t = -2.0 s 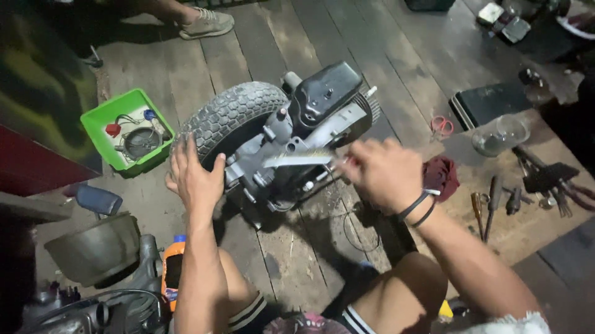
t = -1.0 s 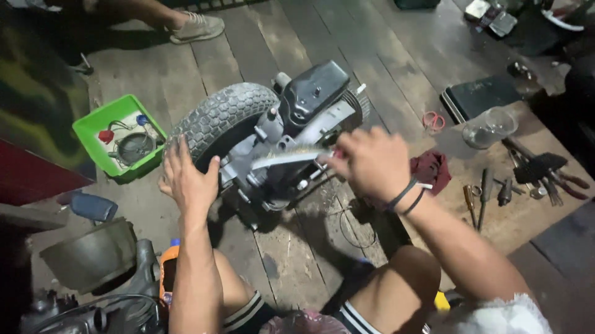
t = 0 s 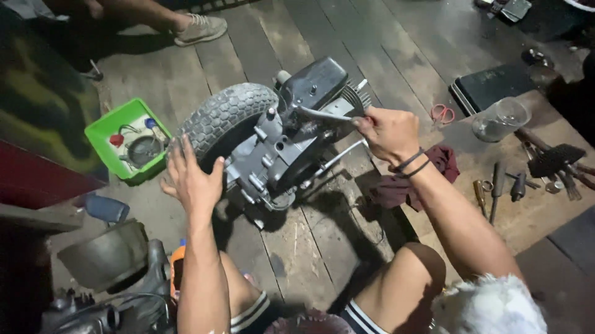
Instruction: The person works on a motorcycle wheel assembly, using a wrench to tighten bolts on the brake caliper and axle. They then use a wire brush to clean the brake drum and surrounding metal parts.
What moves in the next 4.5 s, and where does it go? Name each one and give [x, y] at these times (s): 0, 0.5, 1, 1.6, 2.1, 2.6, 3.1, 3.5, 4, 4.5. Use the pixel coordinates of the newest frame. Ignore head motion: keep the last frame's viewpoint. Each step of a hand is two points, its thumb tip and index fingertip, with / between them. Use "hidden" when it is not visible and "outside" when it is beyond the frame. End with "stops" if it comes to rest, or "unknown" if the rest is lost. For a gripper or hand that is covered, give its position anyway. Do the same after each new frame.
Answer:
wire brush with red handle: [348, 121] [400, 114] [382, 132] [414, 143] [424, 132] [465, 177] [383, 122] [364, 132] [352, 147] [334, 159]
left hand: [221, 161]/[185, 137] [221, 162]/[185, 137] [218, 159]/[185, 138] [218, 164]/[213, 170] [214, 186]/[209, 180] [222, 185]/[219, 178] [229, 180]/[222, 172] [234, 177]/[228, 169] [221, 179]/[219, 172] [229, 174]/[225, 167]
right hand: [359, 119]/[375, 127] [417, 122]/[431, 131] [393, 137]/[402, 149] [417, 148]/[426, 155] [430, 157]/[438, 143] [532, 154]/[533, 152] [458, 96]/[429, 105] [432, 102]/[411, 109] [419, 117]/[387, 126] [385, 133]/[362, 133]

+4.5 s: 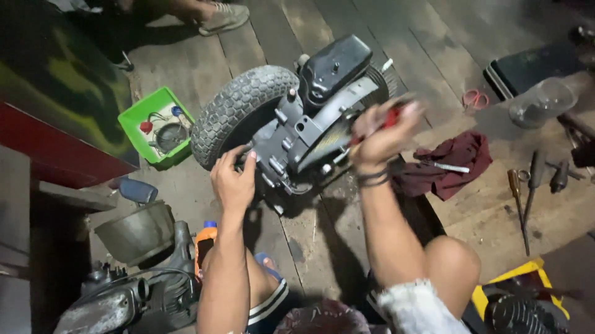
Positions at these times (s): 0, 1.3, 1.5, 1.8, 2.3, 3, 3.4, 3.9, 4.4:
wire brush with red handle: [357, 138] [347, 149] [330, 160] [332, 158] [327, 158] [419, 148] [401, 153] [385, 152] [381, 155]
left hand: [252, 154]/[247, 148] [244, 162]/[244, 152] [245, 161]/[244, 151] [248, 159]/[245, 150] [243, 163]/[243, 152] [259, 160]/[257, 149] [305, 182]/[298, 166] [336, 192]/[311, 162] [330, 181]/[314, 159]
right hand: [413, 109]/[388, 110] [392, 131]/[385, 123] [352, 137]/[345, 138] [360, 138]/[354, 132] [361, 143]/[358, 134] [471, 116]/[463, 128] [461, 118]/[451, 117] [448, 122]/[433, 125] [449, 125]/[433, 128]

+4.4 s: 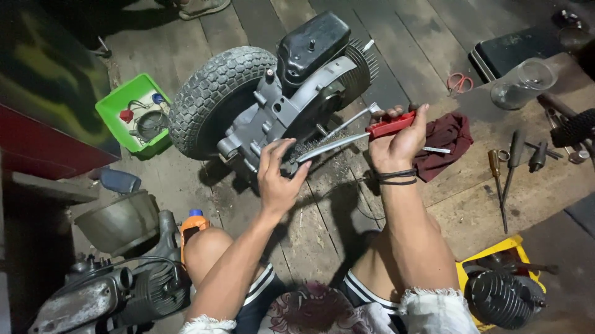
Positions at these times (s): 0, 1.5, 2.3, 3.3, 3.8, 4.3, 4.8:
wire brush with red handle: [361, 136] [337, 151] [340, 149] [345, 112] [341, 106] [344, 101] [347, 98]
left hand: [309, 163]/[292, 141] [289, 168]/[273, 147] [298, 177]/[287, 166] [327, 196]/[325, 155] [327, 173]/[306, 137] [327, 161]/[308, 132] [335, 158]/[331, 154]
right hand: [426, 104]/[411, 107] [352, 155]/[380, 155] [339, 157]/[353, 139] [344, 116]/[362, 98] [338, 120]/[355, 91] [339, 115]/[359, 82] [347, 111]/[363, 87]

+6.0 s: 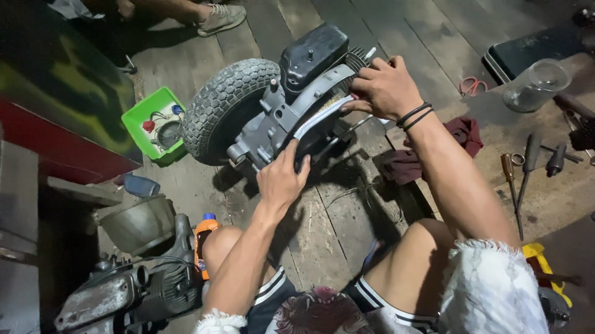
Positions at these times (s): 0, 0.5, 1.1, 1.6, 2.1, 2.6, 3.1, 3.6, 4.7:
wire brush with red handle: [346, 100] [347, 97] [365, 98] [366, 96] [382, 96] [373, 116] [390, 93] [406, 95] [341, 113]
left hand: [308, 157]/[296, 140] [316, 158]/[297, 130] [292, 138]/[279, 128] [293, 140]/[278, 128] [291, 138]/[278, 124] [288, 138]/[277, 126] [288, 139]/[277, 125] [289, 138]/[277, 127] [276, 142]/[278, 130]
right hand: [343, 113]/[356, 92] [339, 105]/[359, 92] [367, 102]/[386, 105] [368, 96]/[386, 103] [388, 97]/[402, 107] [374, 119]/[394, 113] [398, 91]/[413, 96] [403, 97]/[426, 97] [338, 116]/[358, 101]

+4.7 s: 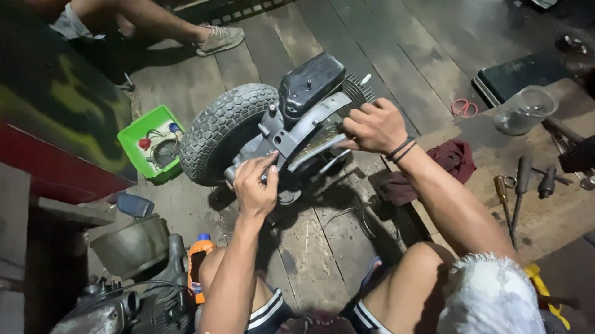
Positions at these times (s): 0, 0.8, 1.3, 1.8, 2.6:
wire brush with red handle: [338, 138] [396, 142] [359, 126] [391, 133] [378, 124]
right hand: [335, 141]/[355, 127] [390, 144]/[413, 147] [353, 132]/[376, 126] [391, 139]/[409, 144] [368, 125]/[390, 131]

